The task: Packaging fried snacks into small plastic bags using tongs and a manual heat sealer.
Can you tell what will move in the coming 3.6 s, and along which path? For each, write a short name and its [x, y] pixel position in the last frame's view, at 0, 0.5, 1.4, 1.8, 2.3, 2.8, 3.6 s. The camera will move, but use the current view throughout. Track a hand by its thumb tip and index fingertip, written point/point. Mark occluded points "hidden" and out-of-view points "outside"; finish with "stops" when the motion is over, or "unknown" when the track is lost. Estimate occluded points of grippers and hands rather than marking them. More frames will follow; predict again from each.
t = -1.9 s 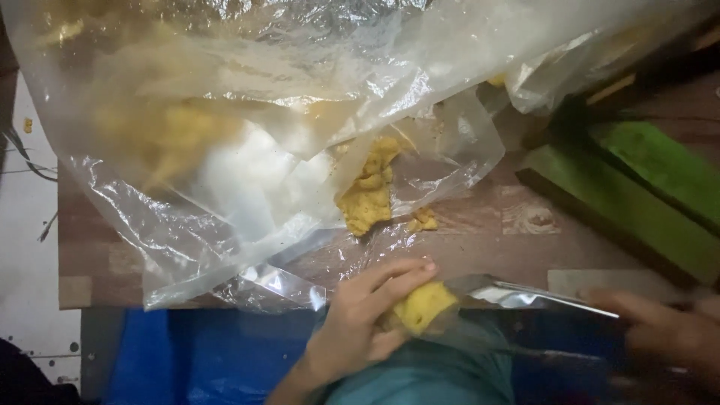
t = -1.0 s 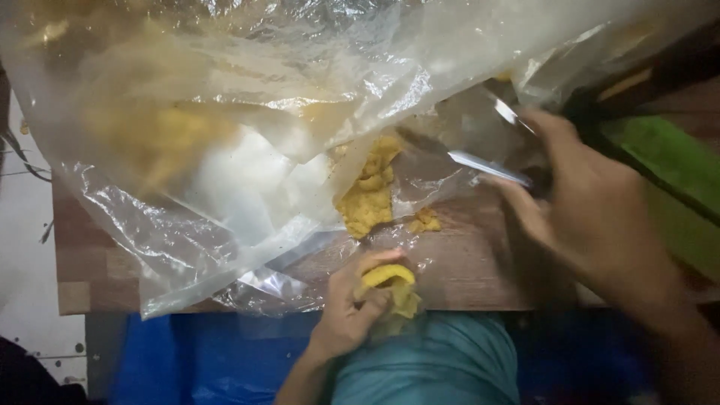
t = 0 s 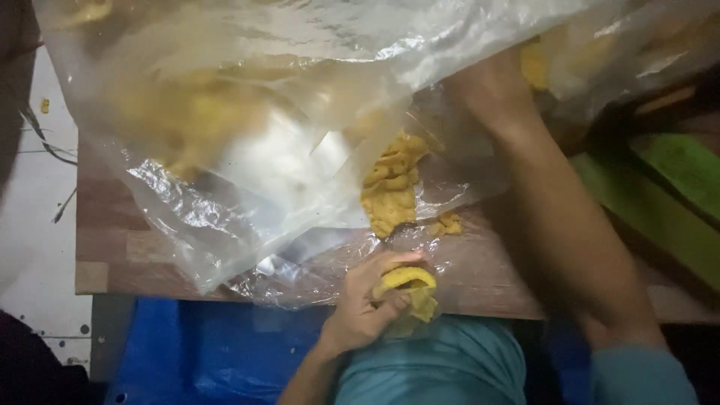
metal tongs: [482, 124] [506, 118] [498, 196] [493, 170] [530, 192] [528, 189] [572, 282]
small clear plastic bag of fried snacks: [407, 296] [406, 294] [409, 295] [410, 295] [407, 286] [411, 287] [435, 312]
yellow fried cracker: hidden hidden [429, 131] [434, 135] [473, 146] [476, 153] [486, 280]
left hand: [407, 297]/[421, 257] [415, 332]/[414, 246] [426, 322]/[408, 243] [426, 319]/[413, 246] [426, 306]/[414, 240] [426, 307]/[417, 239] [444, 348]/[449, 279]
right hand: [448, 74]/[461, 89] [473, 126]/[520, 117] [515, 236]/[519, 153] [501, 206]/[505, 149] [567, 227]/[558, 198] [563, 220]/[558, 191] [648, 303]/[591, 258]

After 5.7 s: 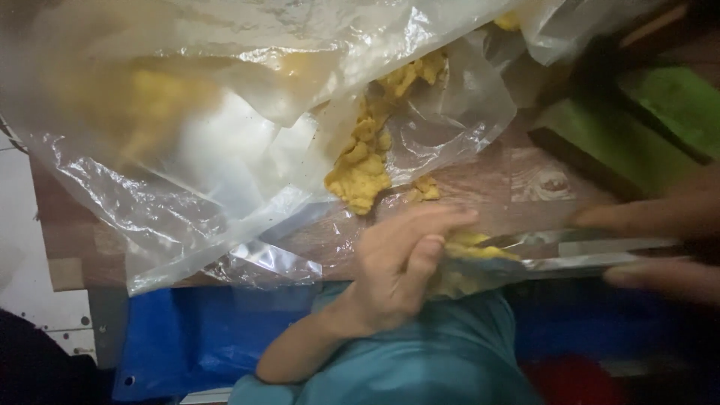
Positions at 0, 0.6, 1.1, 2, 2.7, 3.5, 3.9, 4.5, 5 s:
metal tongs: [568, 252] [556, 264] [572, 203] hidden hidden hidden hidden hidden hidden
small clear plastic bag of fried snacks: [450, 268] [454, 269] [400, 250] [456, 179] [442, 180] [447, 172] [445, 174] [449, 156] [452, 159]
yellow fried cracker: [470, 252] [465, 256] [406, 230] [470, 151] [448, 157] [456, 132] [452, 129] [453, 112] [463, 104]
left hand: [434, 239]/[469, 214] [436, 249]/[462, 237] [345, 197]/[378, 188] [434, 153]/[453, 114] [431, 127]/[454, 94] [447, 146]/[449, 98] [435, 143]/[445, 100] [462, 180]/[450, 121] [436, 177]/[449, 135]
right hand: [613, 279]/[568, 230] [586, 288]/[547, 229] [590, 246]/[591, 183] [466, 160]/[459, 122] [453, 117]/[429, 118] [459, 139]/[449, 102] [453, 133]/[443, 101] [454, 160]/[455, 95] [455, 141]/[452, 94]

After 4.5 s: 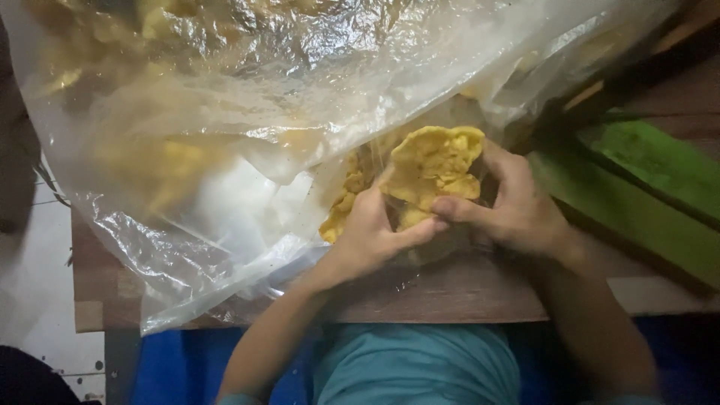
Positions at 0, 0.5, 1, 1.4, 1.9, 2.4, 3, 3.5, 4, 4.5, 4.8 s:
small clear plastic bag of fried snacks: [434, 202] [439, 205] [444, 205] [448, 204] [464, 199] [433, 225] [422, 220] [424, 222] [427, 215] [426, 212] [425, 209]
yellow fried cracker: [435, 165] [445, 157] [451, 156] [456, 162] [479, 166] [441, 208] [427, 202] [437, 205] [437, 198] [438, 194] [433, 187]
left hand: [444, 224]/[434, 172] [426, 221]/[436, 184] [426, 222]/[428, 215] [415, 221]/[422, 226] [451, 259]/[435, 166] [423, 221]/[425, 182] [390, 180]/[405, 172] [382, 174]/[392, 170] [371, 177]/[371, 168] [372, 171]/[373, 157] [381, 171]/[374, 150]
right hand: [438, 206]/[438, 150] [438, 190]/[435, 150] [442, 197]/[451, 140] [447, 206]/[448, 143] [465, 190]/[461, 144] [460, 170]/[451, 159] [451, 185]/[445, 168] [469, 162]/[459, 161] [476, 151]/[493, 148] [489, 145]/[488, 144] [473, 156]/[480, 138]

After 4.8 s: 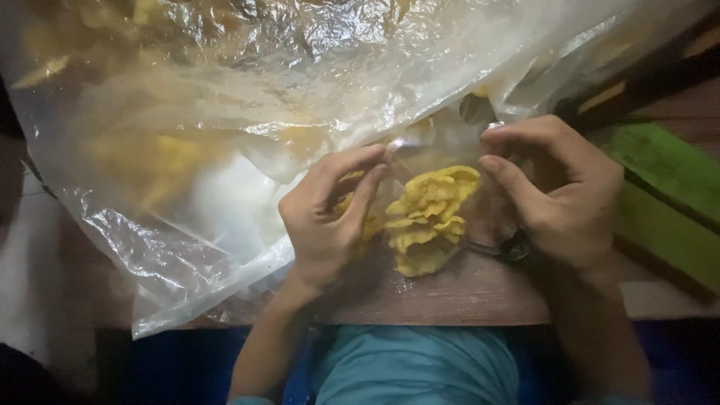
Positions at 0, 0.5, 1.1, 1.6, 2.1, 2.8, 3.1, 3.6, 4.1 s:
small clear plastic bag of fried snacks: [431, 211] [438, 213] [461, 218] [621, 250] outside outside outside outside [693, 240]
yellow fried cracker: [440, 189] [447, 186] [467, 204] [640, 239] outside outside outside outside [699, 229]
left hand: [386, 171]/[380, 150] [378, 169]/[379, 164] [404, 215]/[389, 186] [561, 200]/[564, 203] outside outside outside outside [682, 254]/[684, 253]
right hand: [481, 157]/[489, 139] [489, 148]/[489, 146] [525, 190]/[559, 172] outside/[719, 256] outside outside outside outside [683, 283]/[700, 247]

